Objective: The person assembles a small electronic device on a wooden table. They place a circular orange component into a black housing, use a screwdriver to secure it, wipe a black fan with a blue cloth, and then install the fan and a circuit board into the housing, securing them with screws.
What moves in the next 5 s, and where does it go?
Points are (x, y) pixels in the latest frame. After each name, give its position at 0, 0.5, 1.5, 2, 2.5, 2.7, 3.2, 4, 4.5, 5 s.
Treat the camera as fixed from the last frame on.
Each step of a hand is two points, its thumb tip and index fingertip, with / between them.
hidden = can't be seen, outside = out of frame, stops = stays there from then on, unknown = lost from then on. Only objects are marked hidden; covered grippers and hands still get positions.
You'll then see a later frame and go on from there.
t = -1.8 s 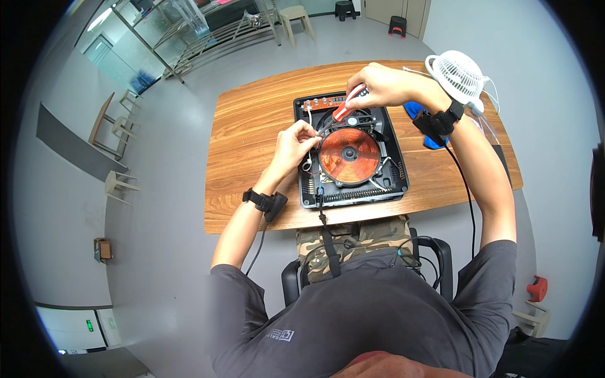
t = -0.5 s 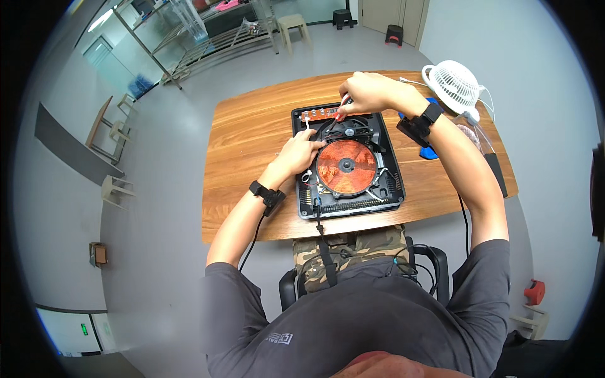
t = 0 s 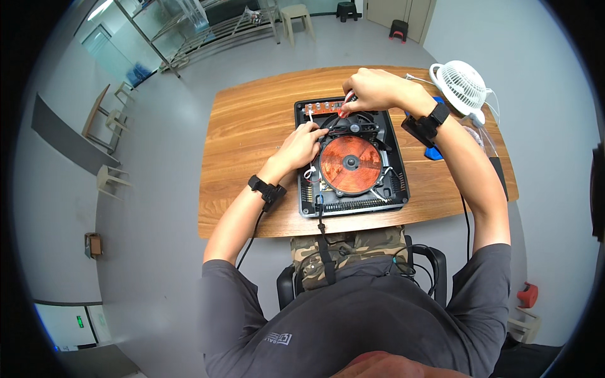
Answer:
red and white flag-patterned screwdriver: (345, 110) (346, 110) (338, 110) stops
right hand: (345, 109)/(354, 96) (347, 109)/(354, 95) (336, 108)/(345, 96) (336, 108)/(343, 95) (325, 105)/(343, 101) (318, 100)/(340, 96) (334, 106)/(340, 98) (316, 101)/(331, 98) (334, 106)/(334, 95) (328, 107)/(331, 91)

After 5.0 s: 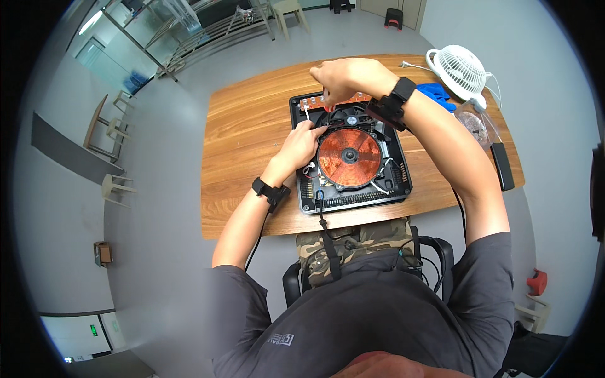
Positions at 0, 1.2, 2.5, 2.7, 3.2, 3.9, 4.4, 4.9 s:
right hand: (323, 101)/(325, 83) (322, 95)/(329, 89) (319, 95)/(330, 91) (326, 107)/(331, 96) (317, 98)/(331, 92) (311, 98)/(329, 85) (304, 90)/(323, 82) (319, 96)/(325, 85)

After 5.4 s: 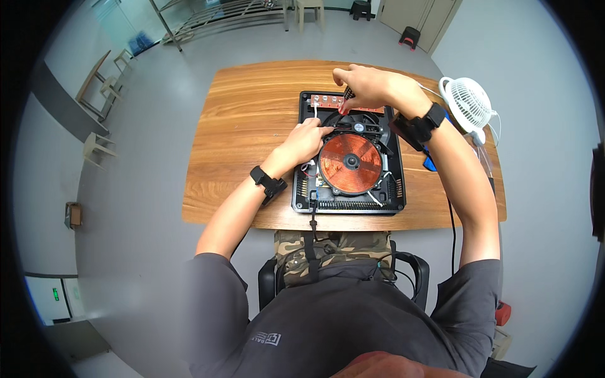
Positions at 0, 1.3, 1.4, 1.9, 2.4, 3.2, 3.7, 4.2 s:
red and white flag-patterned screwdriver: (346, 102) (341, 104) (341, 104) (343, 105) (345, 108) (347, 107) (337, 89) (301, 99)
left hand: (318, 139)/(330, 128) (319, 139)/(330, 128) (319, 138)/(330, 128) (319, 139)/(330, 128) (318, 139)/(330, 128) (318, 135)/(329, 126) (305, 115)/(310, 102) (308, 111)/(307, 93)
right hand: (340, 101)/(347, 85) (337, 92)/(348, 88) (340, 97)/(346, 88) (334, 95)/(357, 88) (339, 101)/(365, 102) (340, 103)/(360, 101) (329, 85)/(357, 80) (298, 100)/(322, 89)

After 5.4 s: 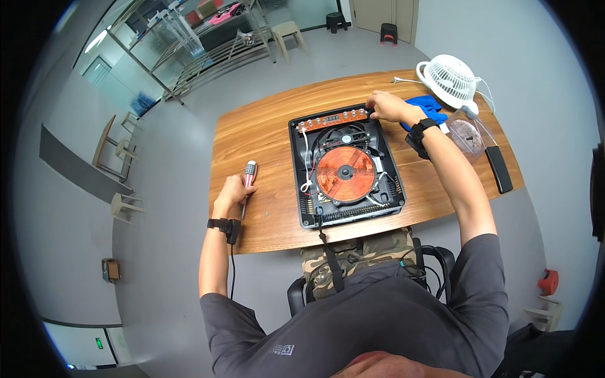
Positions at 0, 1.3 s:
left hand: (256, 189)/(246, 189) (302, 137)/(298, 122)

